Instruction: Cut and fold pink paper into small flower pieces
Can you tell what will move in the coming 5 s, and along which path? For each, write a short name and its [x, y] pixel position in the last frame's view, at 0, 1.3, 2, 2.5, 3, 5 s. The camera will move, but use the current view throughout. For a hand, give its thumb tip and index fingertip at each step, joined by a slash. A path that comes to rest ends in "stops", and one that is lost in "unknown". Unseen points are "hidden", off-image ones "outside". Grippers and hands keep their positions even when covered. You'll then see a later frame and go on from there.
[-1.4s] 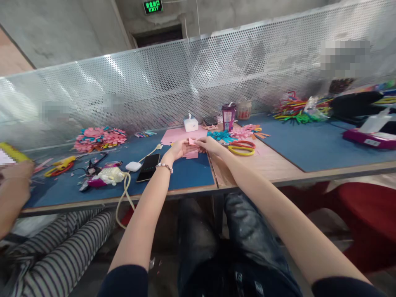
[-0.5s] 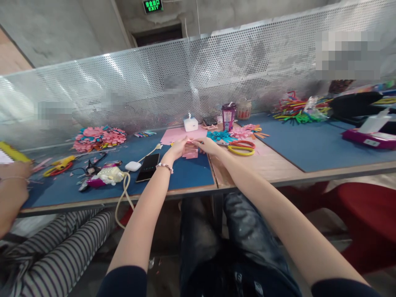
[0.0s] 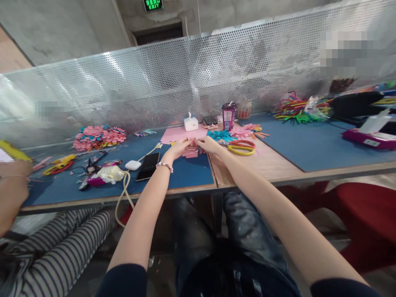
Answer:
left hand: [194, 140]/[196, 142] [193, 141]/[194, 142] [194, 139]/[195, 139] [195, 139]/[192, 136] [196, 139]/[194, 137] [180, 157]/[174, 158]
right hand: [194, 142]/[196, 148] [194, 142]/[193, 142] [194, 138]/[196, 140] [194, 138]/[198, 140] [195, 138]/[197, 135] [195, 142]/[197, 139]

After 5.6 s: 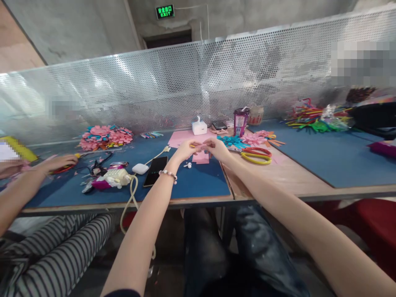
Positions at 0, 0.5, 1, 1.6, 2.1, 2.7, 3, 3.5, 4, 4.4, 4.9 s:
right hand: [202, 148]/[203, 144] [203, 150]/[203, 144] [203, 149]/[204, 145] [203, 148]/[205, 146] [201, 148]/[206, 146] [201, 148]/[205, 147] [201, 149]/[206, 148] [203, 150]/[205, 150] [204, 152]/[204, 153] [202, 150]/[203, 148] [200, 153]/[209, 155]

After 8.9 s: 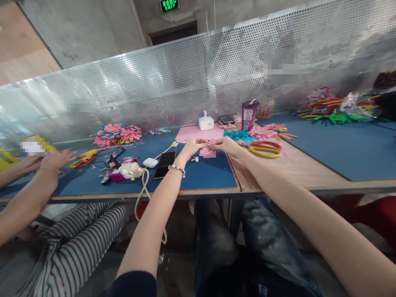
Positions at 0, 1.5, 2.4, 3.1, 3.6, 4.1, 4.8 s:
right hand: [208, 147]/[210, 150] [208, 150]/[210, 153] [207, 147]/[210, 152] [209, 138]/[210, 148] [209, 136]/[210, 150] [213, 144]/[212, 149] [213, 144]/[211, 136]

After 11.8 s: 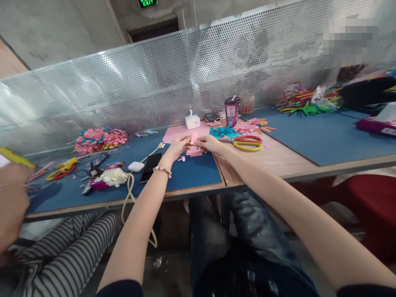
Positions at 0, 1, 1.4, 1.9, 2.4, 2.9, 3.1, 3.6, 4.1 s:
left hand: [193, 138]/[196, 138] [194, 144]/[195, 143] [193, 142]/[194, 141] [192, 140]/[189, 142] unknown

